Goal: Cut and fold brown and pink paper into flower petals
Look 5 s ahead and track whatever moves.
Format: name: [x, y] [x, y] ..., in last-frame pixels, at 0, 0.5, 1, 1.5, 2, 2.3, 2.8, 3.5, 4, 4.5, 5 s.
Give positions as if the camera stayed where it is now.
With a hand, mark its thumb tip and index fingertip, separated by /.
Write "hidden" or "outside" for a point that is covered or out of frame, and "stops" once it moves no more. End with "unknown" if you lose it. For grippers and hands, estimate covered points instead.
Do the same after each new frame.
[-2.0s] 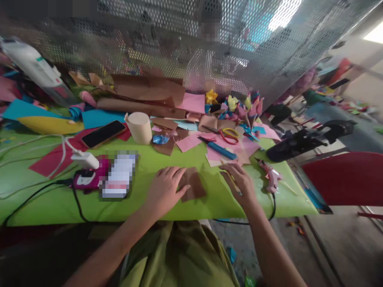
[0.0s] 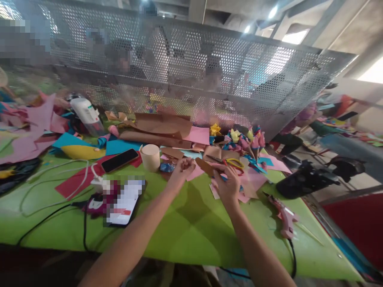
brown paper square: [205, 167] [195, 171] [195, 173] [198, 168] [203, 169] [204, 168] [207, 168] [209, 171] [209, 170] [210, 170] [210, 173]
left hand: [198, 164]/[193, 162] [197, 170]/[197, 166] [199, 174]/[197, 168] [202, 177]/[201, 167] [204, 175]/[205, 170] [204, 176]/[202, 169] [207, 180]/[207, 170] [201, 175]/[205, 173] [202, 173]/[204, 169] [203, 175]/[203, 174] [204, 177]/[207, 173]
right hand: [214, 170]/[211, 169] [210, 177]/[208, 166] [208, 183]/[198, 177] [204, 176]/[203, 177] [207, 173]/[208, 176] [207, 174]/[209, 178] [209, 172]/[213, 177] [212, 170]/[216, 177] [213, 170]/[216, 178] [215, 169]/[214, 174] [215, 170]/[215, 173]

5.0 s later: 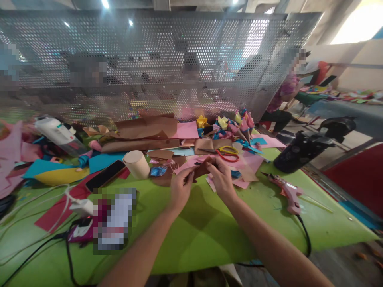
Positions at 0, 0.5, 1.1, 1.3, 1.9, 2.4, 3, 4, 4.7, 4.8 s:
brown paper square: [202, 167] [202, 162] [200, 168] [199, 171] [197, 177] [196, 177] [195, 179] [194, 169] [193, 166] [195, 165]
left hand: [195, 173]/[199, 168] [198, 173]/[196, 166] [193, 172]/[192, 168] [192, 172]/[193, 168] [197, 171]/[198, 175] [196, 171]/[196, 174] [197, 173]/[196, 181] [194, 170]/[195, 175] [194, 171]/[193, 175] [195, 172]/[194, 171]
right hand: [205, 163]/[206, 166] [207, 163]/[210, 169] [206, 161]/[206, 157] [201, 166]/[201, 154] [204, 175]/[196, 175] [196, 176]/[194, 165] [205, 177]/[197, 176] [199, 171]/[201, 167] [205, 169]/[201, 167] [207, 164]/[201, 160]

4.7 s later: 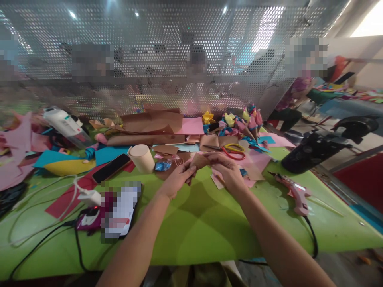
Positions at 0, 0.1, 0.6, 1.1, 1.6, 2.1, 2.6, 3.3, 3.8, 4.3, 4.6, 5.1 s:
brown paper square: [199, 162] [200, 161] [202, 167] [202, 168] [202, 169] [207, 164] [210, 160] [210, 163] [209, 164] [202, 159] [196, 156] [205, 159]
left hand: [200, 167]/[198, 171] [201, 168]/[199, 167] [198, 171]/[201, 165] [198, 173]/[202, 168] [200, 175]/[199, 175] [196, 163]/[193, 174] [200, 170]/[195, 160] [196, 164]/[195, 163] [198, 170]/[198, 163] [196, 165]/[196, 173] [196, 165]/[193, 174] [202, 168]/[204, 171]
right hand: [211, 165]/[207, 163] [214, 160]/[208, 156] [208, 168]/[204, 165] [206, 169]/[204, 170] [206, 167]/[208, 167] [211, 166]/[214, 162] [215, 164]/[215, 159] [213, 169]/[210, 161] [211, 166]/[216, 166] [207, 160]/[207, 164] [206, 171]/[201, 159] [204, 164]/[206, 164]

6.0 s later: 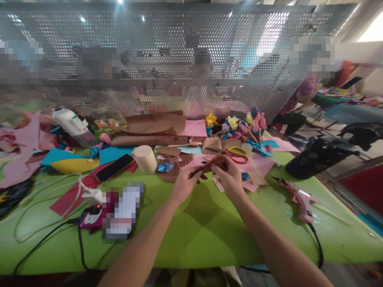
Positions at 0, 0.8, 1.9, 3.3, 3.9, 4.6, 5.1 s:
left hand: [205, 171]/[208, 167] [197, 169]/[199, 167] [202, 170]/[202, 170] [200, 171]/[200, 170] [198, 168]/[199, 165] [203, 178]/[208, 167] [206, 175]/[204, 184]
right hand: [211, 165]/[215, 165] [205, 169]/[206, 164] [204, 171]/[207, 168] [210, 172]/[209, 167] [220, 169]/[211, 162] [212, 173]/[210, 167] [206, 172]/[206, 166]

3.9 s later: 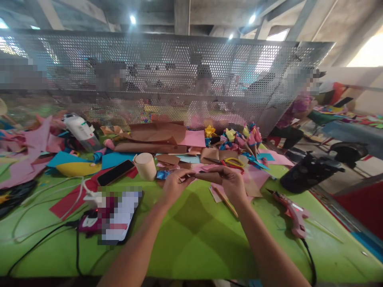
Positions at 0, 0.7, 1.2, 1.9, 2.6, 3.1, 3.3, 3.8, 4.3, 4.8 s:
left hand: [196, 177]/[196, 174] [201, 187]/[206, 176] [202, 184]/[200, 193] [199, 182]/[203, 177] [194, 180]/[200, 171] [194, 177]/[197, 172] [194, 176]/[198, 173] [193, 176]/[196, 174] [195, 178]/[197, 177] [197, 179]/[200, 178]
right hand: [217, 179]/[208, 172] [209, 182]/[208, 176] [202, 181]/[203, 175] [209, 175]/[211, 177] [211, 174]/[209, 173] [211, 173]/[210, 173] [211, 172]/[212, 174] [209, 173]/[212, 175] [209, 173]/[212, 174] [211, 172]/[214, 175]

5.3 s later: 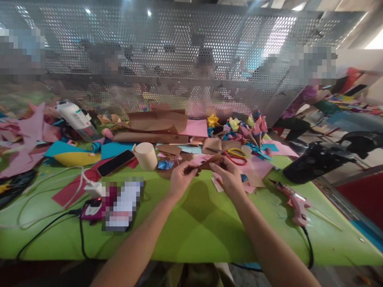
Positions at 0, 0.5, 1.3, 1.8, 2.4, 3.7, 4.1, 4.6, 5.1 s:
left hand: [201, 169]/[198, 169] [200, 168]/[195, 168] [199, 169]/[203, 166] [198, 172]/[206, 159] [194, 171]/[204, 158] [197, 166]/[198, 169] [195, 167]/[197, 169] [193, 168]/[196, 170] [199, 169]/[200, 171]
right hand: [211, 163]/[214, 166] [208, 165]/[214, 169] [208, 167]/[210, 167] [212, 165]/[212, 164] [224, 153]/[216, 160] [212, 166]/[210, 163] [211, 167]/[210, 162] [208, 164]/[207, 165] [210, 161]/[215, 169]

